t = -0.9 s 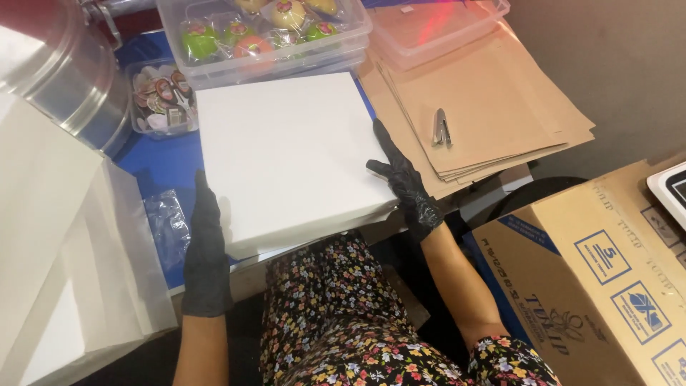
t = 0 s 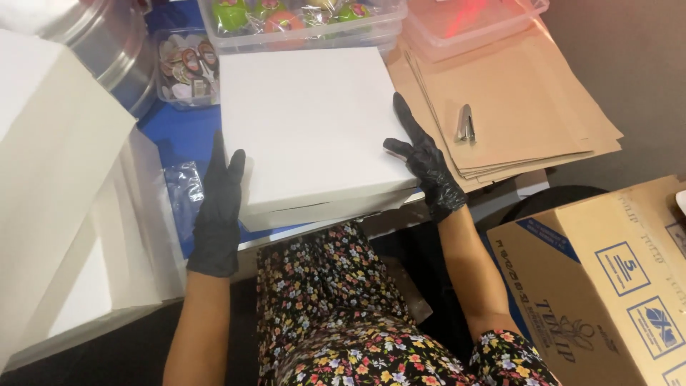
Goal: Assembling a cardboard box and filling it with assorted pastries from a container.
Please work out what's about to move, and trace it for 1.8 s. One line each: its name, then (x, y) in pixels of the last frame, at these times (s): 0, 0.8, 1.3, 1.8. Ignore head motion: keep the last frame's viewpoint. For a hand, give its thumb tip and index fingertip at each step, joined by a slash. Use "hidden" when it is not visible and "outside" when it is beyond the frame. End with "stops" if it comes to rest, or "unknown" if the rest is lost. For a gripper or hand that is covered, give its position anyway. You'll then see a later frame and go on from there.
white cardboard box lid: (313, 127) (562, 32) (533, 61) (519, 73)
cardboard box of wrapped pastries: (327, 210) (327, 210) (314, 143) (316, 143)
left hand: (235, 171)/(207, 149) (204, 119)/(197, 91) (233, 128)/(224, 106) (232, 99)/(223, 77)
right hand: (374, 135)/(391, 96) (594, 74)/(633, 71) (523, 101)/(535, 49) (356, 96)/(346, 64)

